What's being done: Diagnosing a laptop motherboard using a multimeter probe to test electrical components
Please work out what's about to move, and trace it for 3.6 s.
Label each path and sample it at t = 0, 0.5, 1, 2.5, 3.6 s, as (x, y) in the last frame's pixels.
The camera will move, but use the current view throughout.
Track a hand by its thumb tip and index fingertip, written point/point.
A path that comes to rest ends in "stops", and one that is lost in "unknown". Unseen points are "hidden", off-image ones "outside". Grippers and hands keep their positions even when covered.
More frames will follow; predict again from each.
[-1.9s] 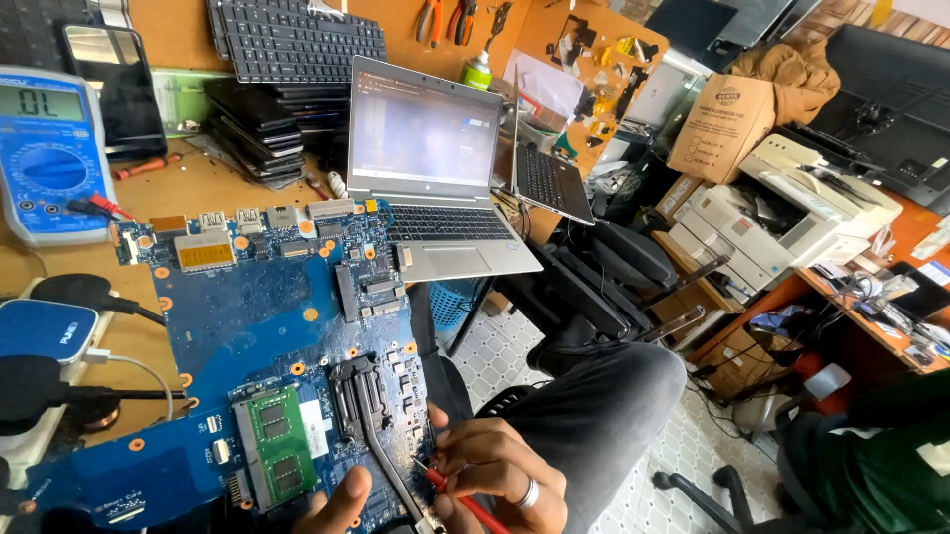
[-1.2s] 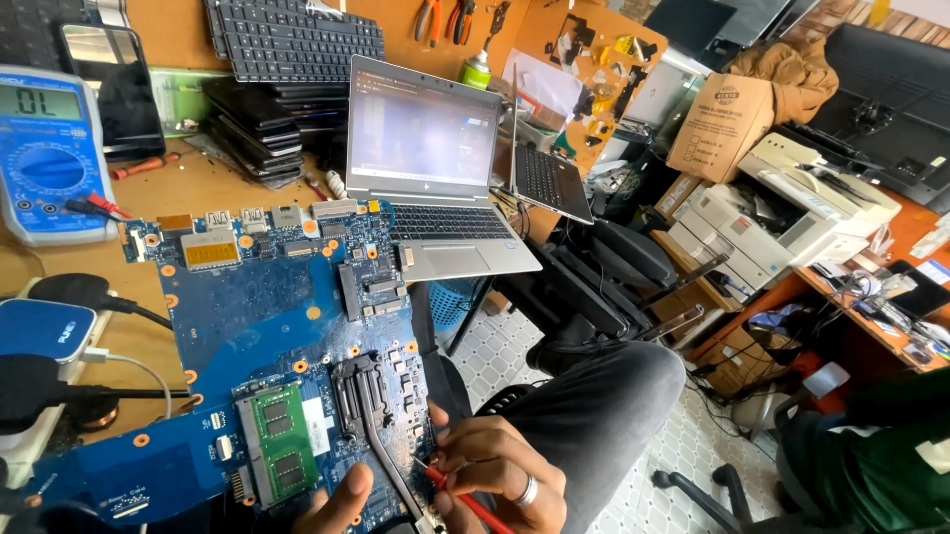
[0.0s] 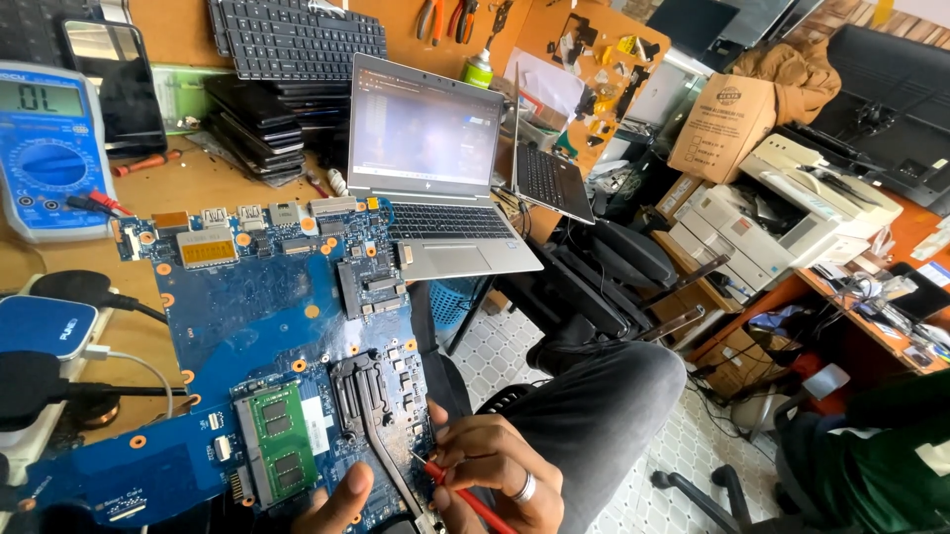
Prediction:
left hand: (361, 458)/(427, 416) (363, 456)/(427, 420) (362, 458)/(429, 418) (379, 464)/(405, 433) (384, 493)/(393, 451)

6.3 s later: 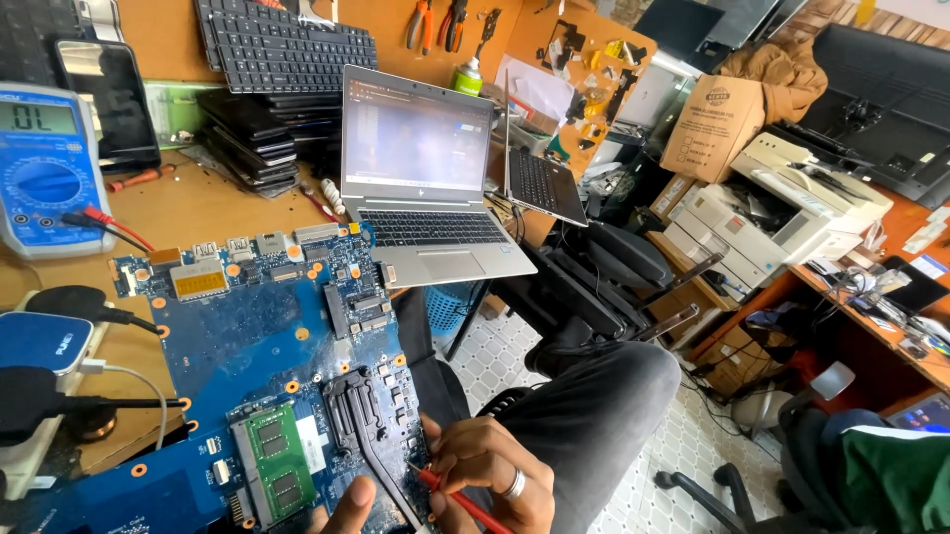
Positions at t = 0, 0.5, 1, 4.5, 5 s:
right hand: (425, 481)/(441, 490) (427, 480)/(443, 490) (433, 479)/(445, 490) (446, 476)/(456, 488) (440, 476)/(450, 488)

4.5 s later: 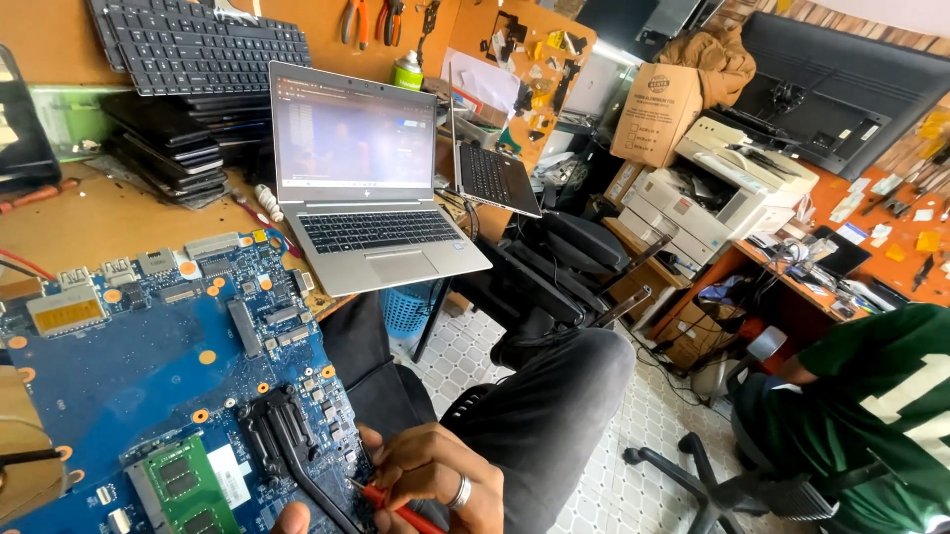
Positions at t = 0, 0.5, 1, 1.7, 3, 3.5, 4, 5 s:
blue laptop motherboard: hidden hidden (176, 420) (179, 417) (185, 417) (190, 414) (194, 412) (198, 413)
red multimeter probe: (404, 513) (400, 512) (399, 510) (405, 506) (403, 511) (409, 512) (411, 515) (457, 487)
right hand: (370, 494)/(386, 505) (364, 495)/(380, 504) (366, 492)/(384, 499) (367, 482)/(386, 496) (364, 496)/(383, 500) (369, 500)/(387, 503) (370, 493)/(387, 507) (423, 447)/(424, 447)

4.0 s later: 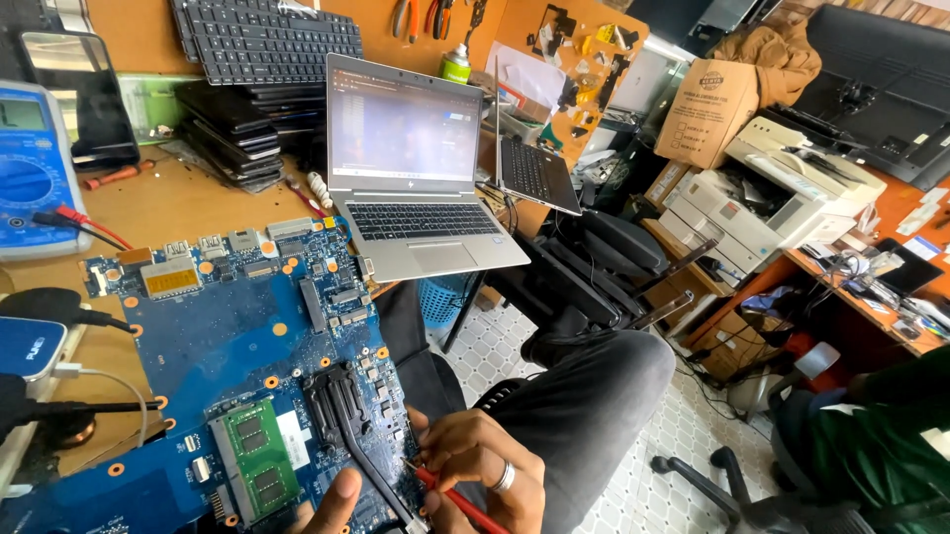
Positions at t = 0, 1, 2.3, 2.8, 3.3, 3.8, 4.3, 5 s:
blue laptop motherboard: (254, 384) (259, 385) (296, 387) (274, 382) (276, 387) (258, 382) (269, 388) (290, 384)
red multimeter probe: (460, 503) (505, 481) hidden hidden hidden (515, 472) (569, 409) (473, 481)
left hand: (415, 520)/(384, 464) (350, 458)/(416, 425) (431, 428)/(456, 469) (436, 430)/(444, 475) (362, 460)/(426, 419) (345, 455)/(423, 420) (352, 463)/(428, 429) (361, 458)/(377, 486)
right hand: (423, 477)/(436, 492) (472, 438)/(474, 439) unknown

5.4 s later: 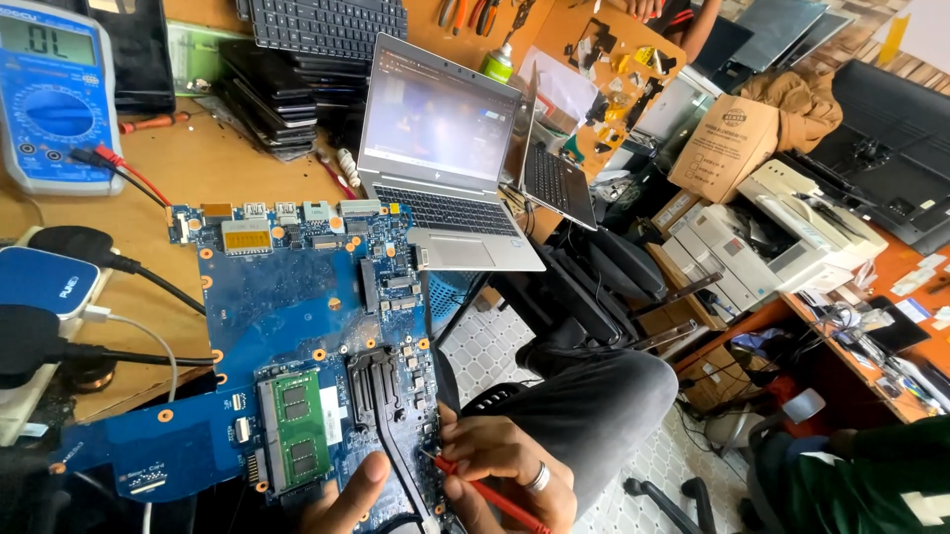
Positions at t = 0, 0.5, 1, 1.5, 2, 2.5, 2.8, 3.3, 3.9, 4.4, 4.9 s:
left hand: (382, 447)/(416, 415) (375, 458)/(358, 447) (382, 444)/(414, 408) (381, 452)/(376, 401) (388, 464)/(397, 418) (439, 490)/(383, 448) (383, 443)/(327, 419) (433, 517)/(380, 456) (384, 446)/(348, 427) (415, 486)/(373, 465) (390, 509)/(373, 451)

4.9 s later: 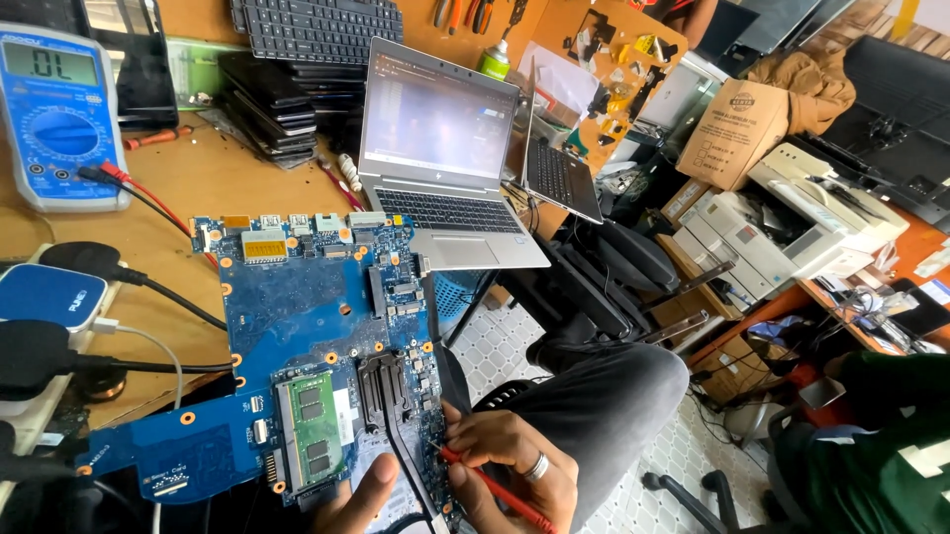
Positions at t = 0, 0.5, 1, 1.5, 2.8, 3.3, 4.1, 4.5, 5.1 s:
left hand: (400, 507)/(382, 451) (419, 527)/(386, 463) (412, 517)/(381, 456) (412, 466)/(412, 413) (445, 484)/(395, 439) (455, 480)/(453, 431) (426, 476)/(380, 430) (412, 464)/(380, 421) (414, 526)/(387, 455)

